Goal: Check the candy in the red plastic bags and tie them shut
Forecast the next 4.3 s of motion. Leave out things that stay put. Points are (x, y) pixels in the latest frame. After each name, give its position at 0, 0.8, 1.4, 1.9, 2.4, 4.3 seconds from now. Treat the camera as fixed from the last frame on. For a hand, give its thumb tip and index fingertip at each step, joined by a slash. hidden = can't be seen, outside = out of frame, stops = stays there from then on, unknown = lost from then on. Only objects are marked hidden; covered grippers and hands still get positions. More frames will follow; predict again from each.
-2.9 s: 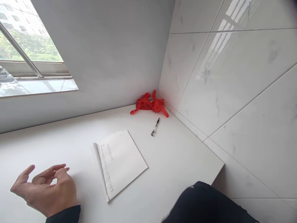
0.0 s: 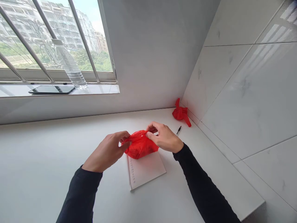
red plastic bag of candy: (140, 146) (140, 141) (143, 137) (141, 138) (143, 151) (136, 158)
left hand: (131, 142)/(130, 147) (119, 137)/(122, 125) (116, 128)/(115, 114) (112, 123)/(116, 119) (129, 143)/(124, 141) (130, 140)/(122, 154)
right hand: (147, 134)/(146, 134) (152, 122)/(151, 125) (157, 118)/(159, 125) (162, 126)/(158, 119) (163, 145)/(160, 138) (143, 162)/(138, 159)

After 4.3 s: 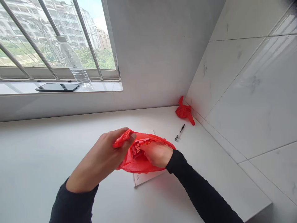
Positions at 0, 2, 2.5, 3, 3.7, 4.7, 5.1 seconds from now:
red plastic bag of candy: (141, 155) (141, 152) (142, 153) (142, 153) (147, 142) (145, 141) (153, 160)
left hand: (134, 138)/(126, 151) (134, 136)/(126, 149) (135, 135)/(125, 150) (136, 135)/(130, 150) (121, 122)/(116, 112) (92, 110)/(104, 116) (124, 120)/(134, 123)

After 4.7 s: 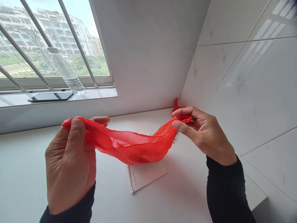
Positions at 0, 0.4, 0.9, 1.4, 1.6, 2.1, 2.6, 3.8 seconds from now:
red plastic bag of candy: (137, 147) (145, 166) (150, 170) (151, 169) (154, 172) (144, 165) (142, 161) (126, 207)
left hand: (83, 121)/(96, 125) (116, 128)/(126, 130) (149, 140)/(147, 148) (149, 143)/(146, 148) (158, 157)/(153, 161) (138, 132)/(143, 144) (127, 150)/(138, 138) (120, 190)/(111, 217)
right hand: (174, 123)/(172, 117) (168, 129)/(162, 124) (150, 142)/(147, 133) (149, 144)/(149, 139) (144, 151)/(141, 144) (147, 146)/(146, 146) (146, 133)/(138, 130) unknown

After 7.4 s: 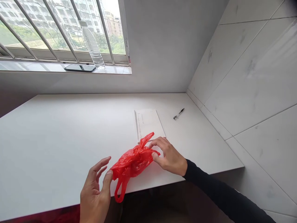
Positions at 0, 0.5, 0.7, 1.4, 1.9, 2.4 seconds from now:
red plastic bag of candy: (133, 163) (133, 163) (137, 161) (135, 161) (132, 167) (133, 171)
left hand: (112, 169)/(109, 160) (110, 161)/(108, 162) (129, 163)/(127, 154) (100, 158)/(98, 157) (111, 169)/(111, 168) (123, 186)/(106, 173)
right hand: (155, 153)/(149, 149) (157, 147)/(154, 147) (148, 153)/(146, 144) (165, 138)/(164, 136) (142, 157)/(140, 159) (145, 167)/(151, 175)

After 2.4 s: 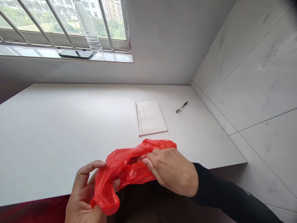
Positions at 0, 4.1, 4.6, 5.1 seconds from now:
red plastic bag of candy: (132, 166) (140, 180) (140, 179) (135, 172)
right hand: (145, 161)/(151, 169) (167, 157)/(157, 142) (167, 155)/(161, 152) (174, 154)/(172, 156)

